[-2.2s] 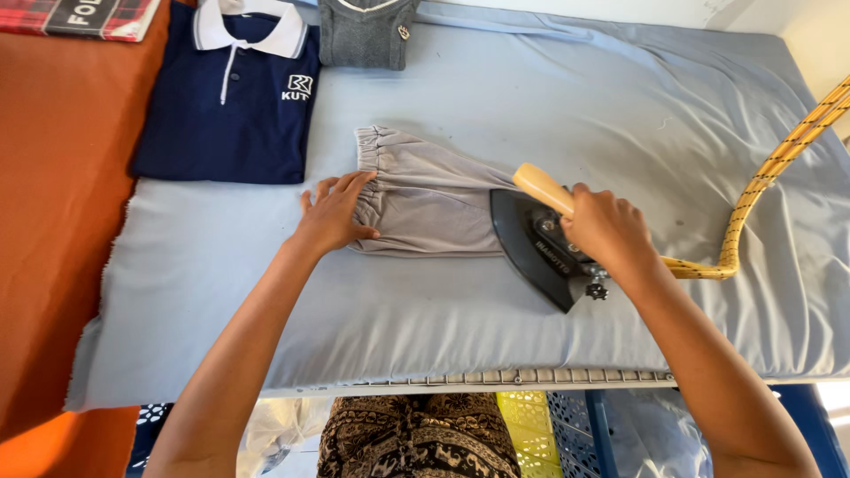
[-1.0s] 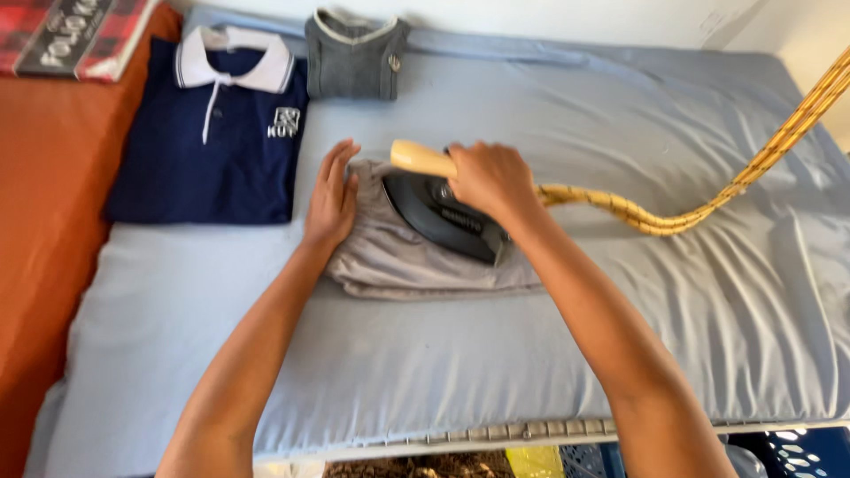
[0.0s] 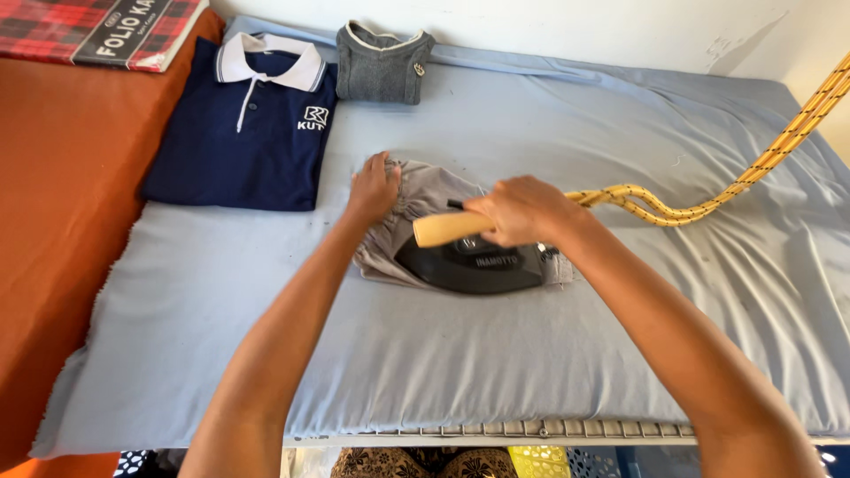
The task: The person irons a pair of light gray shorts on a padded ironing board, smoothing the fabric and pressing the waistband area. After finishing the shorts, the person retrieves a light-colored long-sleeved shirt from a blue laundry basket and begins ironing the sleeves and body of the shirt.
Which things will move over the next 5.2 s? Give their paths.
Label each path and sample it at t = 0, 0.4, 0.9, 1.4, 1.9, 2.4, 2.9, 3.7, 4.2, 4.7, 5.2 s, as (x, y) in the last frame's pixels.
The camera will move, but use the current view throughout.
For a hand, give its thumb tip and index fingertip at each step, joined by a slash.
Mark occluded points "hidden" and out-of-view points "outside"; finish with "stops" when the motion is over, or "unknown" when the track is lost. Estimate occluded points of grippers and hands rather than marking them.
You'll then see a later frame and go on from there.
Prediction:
black steam iron with wooden handle: (473, 254) (536, 236) (565, 254) (543, 261) (488, 211) (487, 205) (508, 252) (558, 254) (572, 238) (529, 220) (500, 227)
light gray shorts: (430, 216) (430, 216) (430, 216) (430, 216) (441, 234) (450, 239) (461, 223) stops
left hand: (397, 166)/(386, 149) (434, 201)/(442, 190) (418, 207)/(421, 184) (410, 173)/(391, 143) (390, 156)/(382, 146) (399, 139)/(386, 141) (419, 172)/(393, 150) (423, 194)/(426, 190) (412, 179)/(420, 172) (401, 172)/(398, 150) (395, 176)/(395, 149)
right hand: (487, 233)/(484, 218) (555, 201)/(565, 194) (585, 234)/(587, 225) (561, 233)/(559, 217) (497, 181)/(498, 164) (499, 173)/(493, 161) (539, 236)/(536, 223) (581, 256)/(574, 241) (582, 233)/(587, 205) (524, 207)/(542, 195) (475, 208)/(485, 192)

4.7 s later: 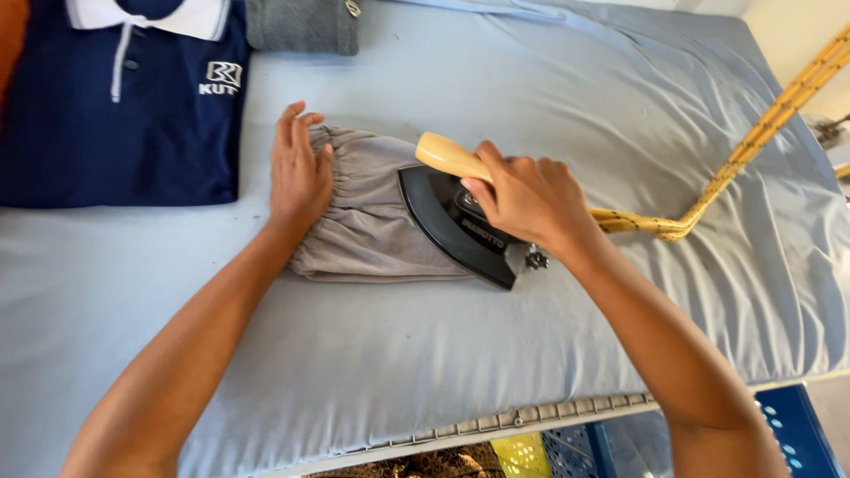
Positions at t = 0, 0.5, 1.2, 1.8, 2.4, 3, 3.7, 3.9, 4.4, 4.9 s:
black steam iron with wooden handle: (467, 219) (428, 238) (410, 235) (417, 269) (537, 233) (621, 236) (637, 232) stops
light gray shorts: (382, 212) (382, 212) (382, 212) (382, 212) (382, 212) (402, 222) (424, 156) (446, 116) (414, 241) (431, 238)
left hand: (327, 150)/(318, 124) (321, 155)/(315, 124) (320, 153)/(339, 151) (311, 154)/(327, 154) (306, 155)/(325, 153) (332, 153)/(292, 117) (331, 109)/(331, 37) (302, 97)/(312, 33) (332, 300)/(327, 261) (328, 314)/(336, 293)
right hand: (471, 182)/(490, 166) (414, 190)/(425, 168) (405, 193)/(436, 162) (376, 229)/(400, 198) (506, 160)/(543, 154) (604, 161)/(643, 154) (511, 169)/(517, 144) (583, 154)/(586, 126) (519, 278)/(523, 250) (552, 269)/(556, 264)

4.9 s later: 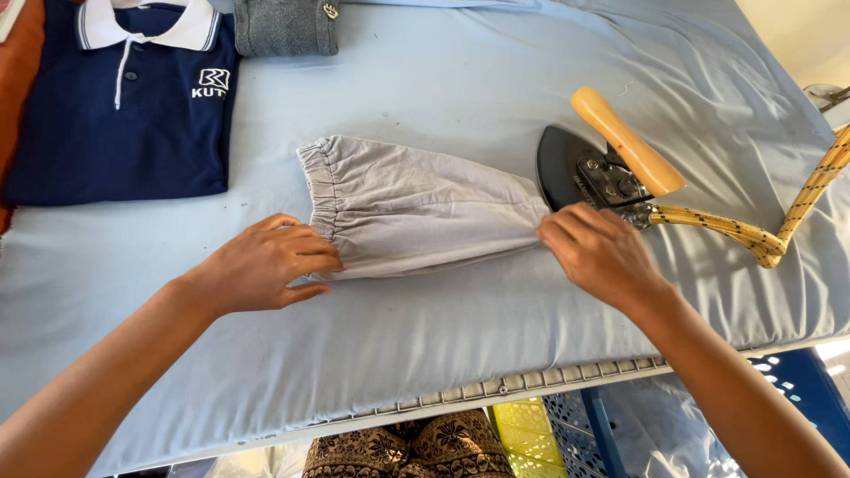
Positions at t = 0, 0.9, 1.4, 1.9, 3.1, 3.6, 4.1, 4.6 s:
black steam iron with wooden handle: (598, 173) (605, 185) (585, 194) (431, 187) (426, 216) (410, 200) (481, 211) (508, 220)
light gray shorts: (418, 208) (397, 213) stops
left hand: (329, 291)/(336, 271) (401, 209)/(390, 173) (359, 200)/(357, 175) (349, 199)/(343, 171) (313, 177)/(312, 163) (339, 153)/(305, 131) (368, 192)/(387, 180) (384, 185)/(380, 161)
right hand: (540, 239)/(544, 235) (622, 170)/(647, 141) (626, 183)/(639, 146) (464, 172)/(475, 152) (477, 218)/(468, 204) (457, 196)/(453, 185) (518, 195)/(524, 182) (537, 216)/(527, 201)

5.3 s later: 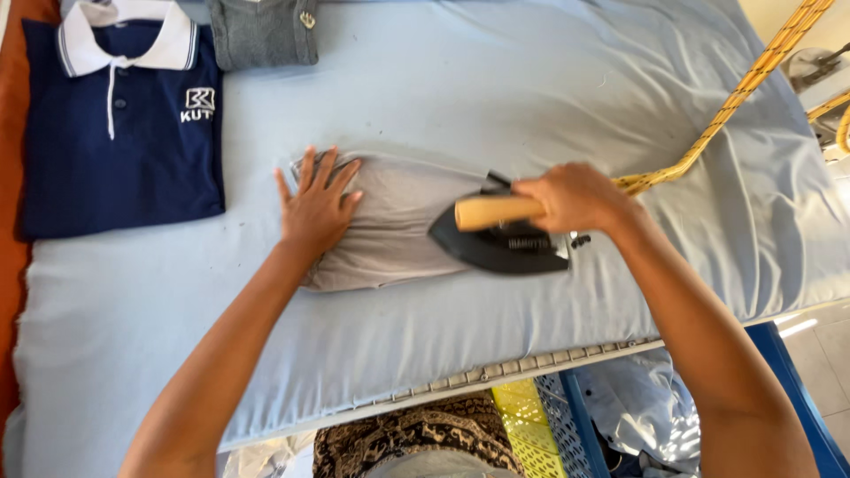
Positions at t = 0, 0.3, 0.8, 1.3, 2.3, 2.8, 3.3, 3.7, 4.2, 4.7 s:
black steam iron with wooden handle: (503, 235) (492, 224) (431, 238) (408, 215) (397, 198) (393, 189) (395, 201) (407, 242) (425, 253) (491, 195)
left hand: (356, 190)/(353, 160) (336, 186)/(333, 159) (324, 185)/(320, 166) (306, 181)/(314, 160) (297, 186)/(307, 158) (291, 190)/(290, 153) (294, 167)/(299, 158) (299, 178)/(297, 164) (343, 187)/(341, 166) (359, 193)/(344, 168)
right hand: (539, 216)/(525, 196) (526, 200)/(529, 189) (458, 211)/(460, 194) (431, 187)/(428, 176) (415, 165)/(412, 154) (414, 158)/(409, 147) (416, 166)/(416, 155) (426, 210)/(419, 196) (456, 223)/(445, 216) (518, 175)/(527, 156)

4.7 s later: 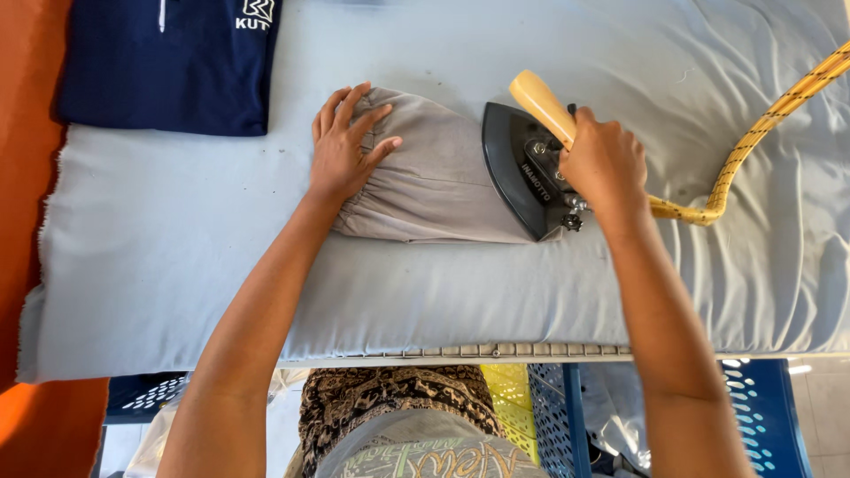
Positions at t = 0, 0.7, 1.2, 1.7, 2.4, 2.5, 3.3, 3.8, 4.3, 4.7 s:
black steam iron with wooden handle: (533, 167) (522, 178) (485, 167) (450, 152) (433, 146) (436, 158) (443, 182) (439, 155) (431, 156) (445, 163)
left hand: (397, 141)/(385, 111) (368, 132)/(372, 112) (362, 128)/(366, 103) (361, 128)/(364, 94) (350, 128)/(357, 101) (347, 128)/(355, 99) (338, 125)/(348, 97) stops
right hand: (566, 150)/(580, 131) (560, 155)/(564, 143) (515, 138)/(523, 127) (479, 122)/(489, 111) (462, 117)/(469, 102) (466, 130)/(466, 115) (474, 158)/(466, 142) (468, 133)/(464, 115) (462, 128)/(462, 118) (482, 135)/(483, 128)

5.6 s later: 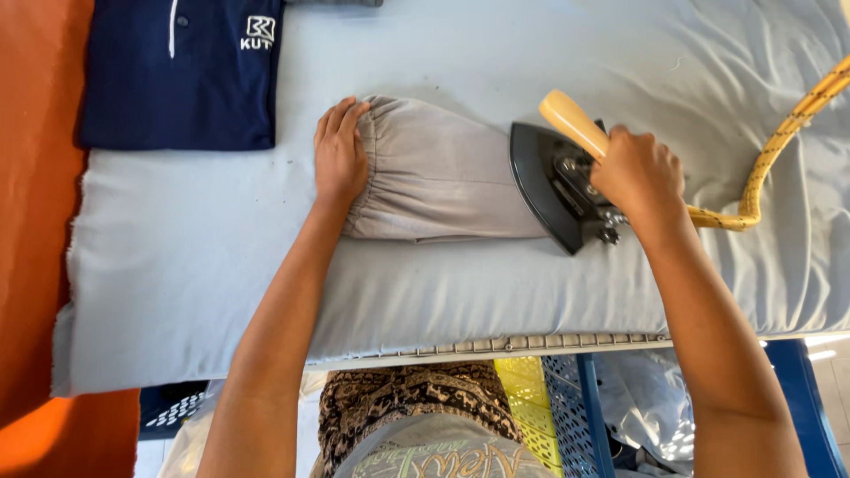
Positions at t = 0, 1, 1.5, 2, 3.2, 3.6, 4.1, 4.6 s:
black steam iron with wooden handle: (563, 182) (714, 171) (714, 171) (714, 171) (714, 171) (646, 152) (612, 189) (476, 192)
light gray shorts: (444, 173) (448, 177) (605, 157) outside (470, 164) stops
left hand: (349, 133)/(363, 105) (536, 174)/(548, 148) (578, 74)/(587, 48) outside (511, 156)/(509, 102) (522, 198)/(534, 158) (432, 172)/(419, 129) (410, 176)/(389, 128)
right hand: (603, 162)/(615, 151) (536, 200)/(558, 188) (702, 98)/(718, 89) outside (577, 97)/(593, 62) (627, 125)/(667, 98) (606, 157)/(634, 132) (503, 148)/(506, 127)

